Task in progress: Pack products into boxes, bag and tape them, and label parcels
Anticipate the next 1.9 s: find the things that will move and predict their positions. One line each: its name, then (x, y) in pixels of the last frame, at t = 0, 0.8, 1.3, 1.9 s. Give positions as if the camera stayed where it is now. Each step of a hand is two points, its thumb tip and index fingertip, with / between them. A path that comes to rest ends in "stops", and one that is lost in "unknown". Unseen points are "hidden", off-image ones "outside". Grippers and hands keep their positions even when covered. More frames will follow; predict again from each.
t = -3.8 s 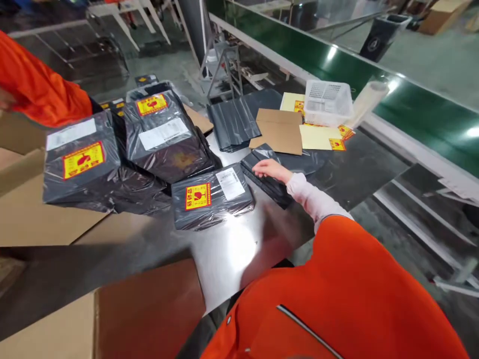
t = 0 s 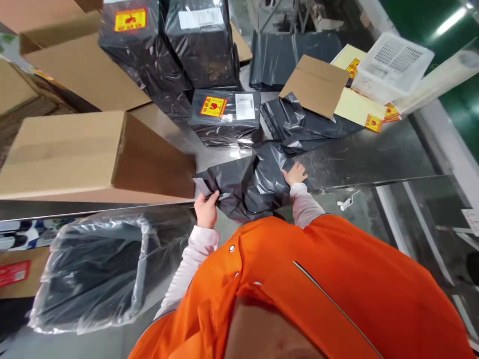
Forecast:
dark gray plastic mailer bag: (247, 183) (241, 234) (278, 276) (348, 282)
left hand: (218, 191)/(213, 191) (220, 273)/(222, 270) (254, 291)/(259, 271) (315, 300)/(304, 267)
right hand: (283, 168)/(293, 162) (246, 193)/(252, 203) (291, 252)/(290, 237) (361, 258)/(360, 230)

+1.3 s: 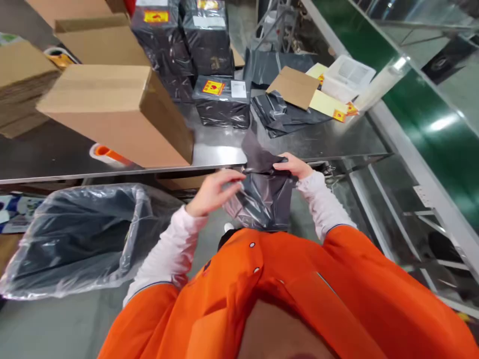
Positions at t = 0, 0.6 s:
dark gray plastic mailer bag: (262, 187) (313, 190)
left hand: (243, 187)/(247, 180) (289, 197)/(282, 186)
right hand: (271, 166)/(272, 168) (319, 165)/(321, 158)

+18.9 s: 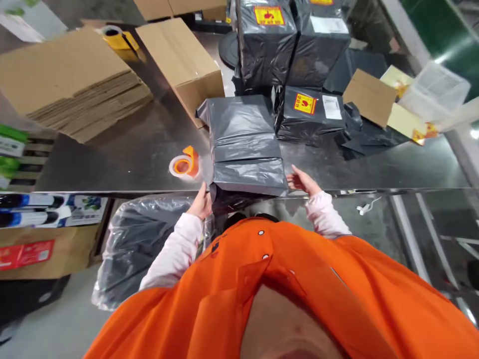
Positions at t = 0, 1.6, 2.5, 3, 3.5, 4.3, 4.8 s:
right hand: (287, 160)/(282, 175) (296, 189)/(298, 189) (292, 182)/(289, 189) (293, 185)/(291, 191) (295, 187)/(289, 192) (296, 181)/(292, 185) (288, 172)/(288, 173)

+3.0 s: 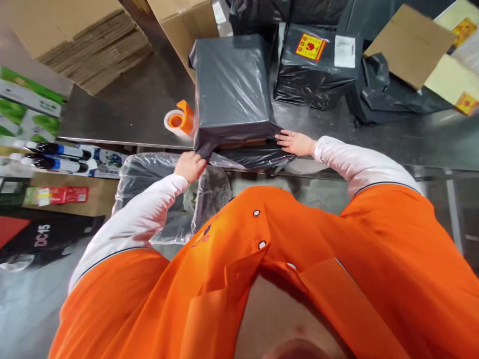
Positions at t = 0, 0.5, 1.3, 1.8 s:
left hand: (205, 168)/(205, 168) (213, 170)/(213, 174) unknown
right hand: (287, 151)/(284, 156) (288, 152)/(281, 157) (290, 146)/(286, 151) (283, 135)/(284, 138)

